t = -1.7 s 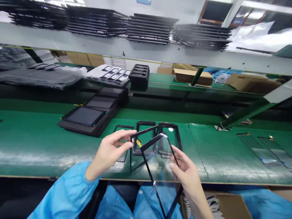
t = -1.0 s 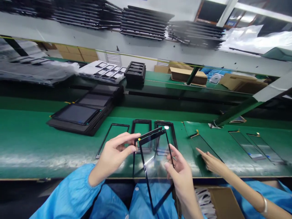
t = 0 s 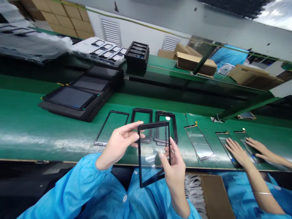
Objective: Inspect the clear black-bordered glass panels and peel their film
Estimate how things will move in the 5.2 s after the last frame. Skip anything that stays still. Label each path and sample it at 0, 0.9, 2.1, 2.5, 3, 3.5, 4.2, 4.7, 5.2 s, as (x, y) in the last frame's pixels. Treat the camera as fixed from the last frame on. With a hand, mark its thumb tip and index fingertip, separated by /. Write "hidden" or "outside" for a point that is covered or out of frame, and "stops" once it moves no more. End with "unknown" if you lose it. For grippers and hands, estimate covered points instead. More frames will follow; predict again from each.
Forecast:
black-bordered glass panel: (154, 153) (161, 166) (158, 157) (157, 162) (156, 166) (163, 166) (162, 157) (158, 146) (83, 79)
black plastic bezel frame: (154, 152) (161, 165) (158, 157) (157, 162) (156, 166) (163, 166) (162, 157) (158, 146) (83, 79)
left hand: (142, 134)/(142, 122) (147, 147)/(149, 138) (140, 141)/(136, 134) (156, 149)/(160, 147) (154, 144)/(155, 140) (152, 149)/(154, 136) (147, 141)/(148, 128) (146, 138)/(146, 122) (88, 87)/(93, 82)
right hand: (161, 153)/(169, 139) (173, 144)/(169, 142) (186, 150)/(178, 149) (174, 155)/(170, 150) (180, 148)/(168, 144) (174, 147)/(165, 156) (181, 153)/(179, 149) (180, 146)/(180, 143) (167, 139)/(167, 131)

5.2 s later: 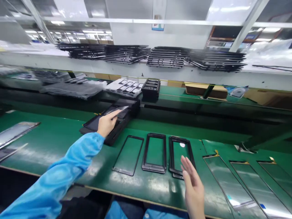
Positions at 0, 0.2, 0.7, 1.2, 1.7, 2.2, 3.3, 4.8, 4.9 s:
black-bordered glass panel: (227, 181) (227, 181) (227, 181) (234, 204) (184, 208) (182, 210) (180, 198) (179, 205) (174, 193)
black plastic bezel frame: (129, 155) (129, 155) (129, 155) (135, 163) (177, 181) (175, 180) (178, 194) (177, 207) (172, 194)
left hand: (117, 117)/(121, 113) (122, 117)/(123, 114) (130, 134)/(128, 133) (134, 139)/(134, 135) (164, 167)/(166, 156) (163, 166)/(166, 155) (167, 170)/(167, 157) (170, 189)/(178, 167) (166, 176)/(169, 161)
right hand: (185, 169)/(184, 159) (199, 175)/(199, 166) (209, 200)/(220, 188) outside/(247, 212) (195, 198)/(197, 181) (193, 198)/(195, 181) (190, 197)/(196, 180) (189, 183)/(181, 175) (198, 183)/(188, 182)

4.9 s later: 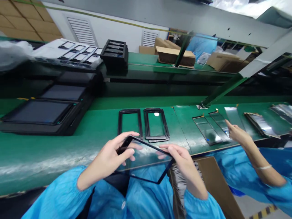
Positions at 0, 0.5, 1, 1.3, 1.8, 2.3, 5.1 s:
black-bordered glass panel: (145, 160) (146, 159) (145, 164) (142, 169) (146, 172) (151, 166) hidden
black plastic bezel frame: (145, 160) (146, 159) (145, 164) (142, 169) (146, 172) (151, 166) hidden
left hand: (137, 149)/(140, 134) (131, 147)/(125, 136) (144, 149)/(149, 145) (149, 154)/(157, 147) (142, 145)/(145, 136) (143, 153)/(148, 142) unknown
right hand: (166, 145)/(159, 146) (178, 142)/(171, 151) (166, 152)/(164, 148) (158, 156)/(155, 144) (168, 144)/(159, 154) (172, 143)/(162, 142) unknown

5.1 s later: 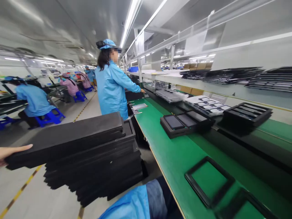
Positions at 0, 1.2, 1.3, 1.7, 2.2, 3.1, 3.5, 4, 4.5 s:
black plastic bezel frame: (209, 181) (209, 181) (209, 181) (209, 181) (205, 190) outside outside outside outside

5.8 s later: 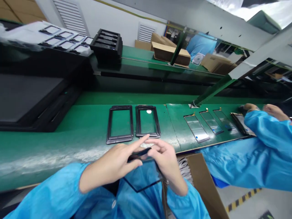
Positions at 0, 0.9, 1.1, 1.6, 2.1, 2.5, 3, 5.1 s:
black-bordered glass panel: (142, 170) (141, 154) (141, 155) (135, 165) (141, 167) (142, 162) (145, 155) outside
black plastic bezel frame: (142, 170) (141, 154) (141, 155) (135, 165) (141, 167) (142, 162) (145, 155) outside
black plastic bezel frame: (120, 124) (120, 124) (120, 124) (120, 124) (120, 124) (120, 124) (120, 124) (122, 130)
left hand: (140, 161)/(149, 136) (125, 143)/(122, 131) (129, 141)/(126, 121) (143, 150)/(151, 144) (137, 147)/(140, 140) (140, 159)/(146, 142) (129, 143)/(128, 130) (111, 113)/(110, 106)
right hand: (149, 148)/(145, 143) (175, 140)/(166, 141) (168, 145)/(166, 141) (156, 150)/(152, 139) (164, 141)/(155, 145) (149, 148)/(144, 151) (173, 146)/(169, 141) unknown

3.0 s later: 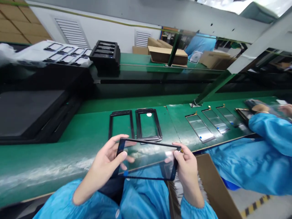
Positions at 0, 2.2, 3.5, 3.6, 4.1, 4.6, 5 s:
black-bordered glass panel: (147, 160) (0, 115) stops
black plastic bezel frame: (147, 160) (0, 115) stops
black-bordered glass panel: (199, 127) hidden (149, 159) (149, 159) (149, 158) (149, 161) (146, 160)
black plastic bezel frame: (121, 125) (122, 135) (140, 159) (141, 159) (143, 157) (143, 159) (145, 159)
left hand: (128, 149)/(127, 135) (109, 119)/(109, 112) (129, 145)/(130, 132) (130, 145)/(131, 132) (130, 142)/(130, 130) stops

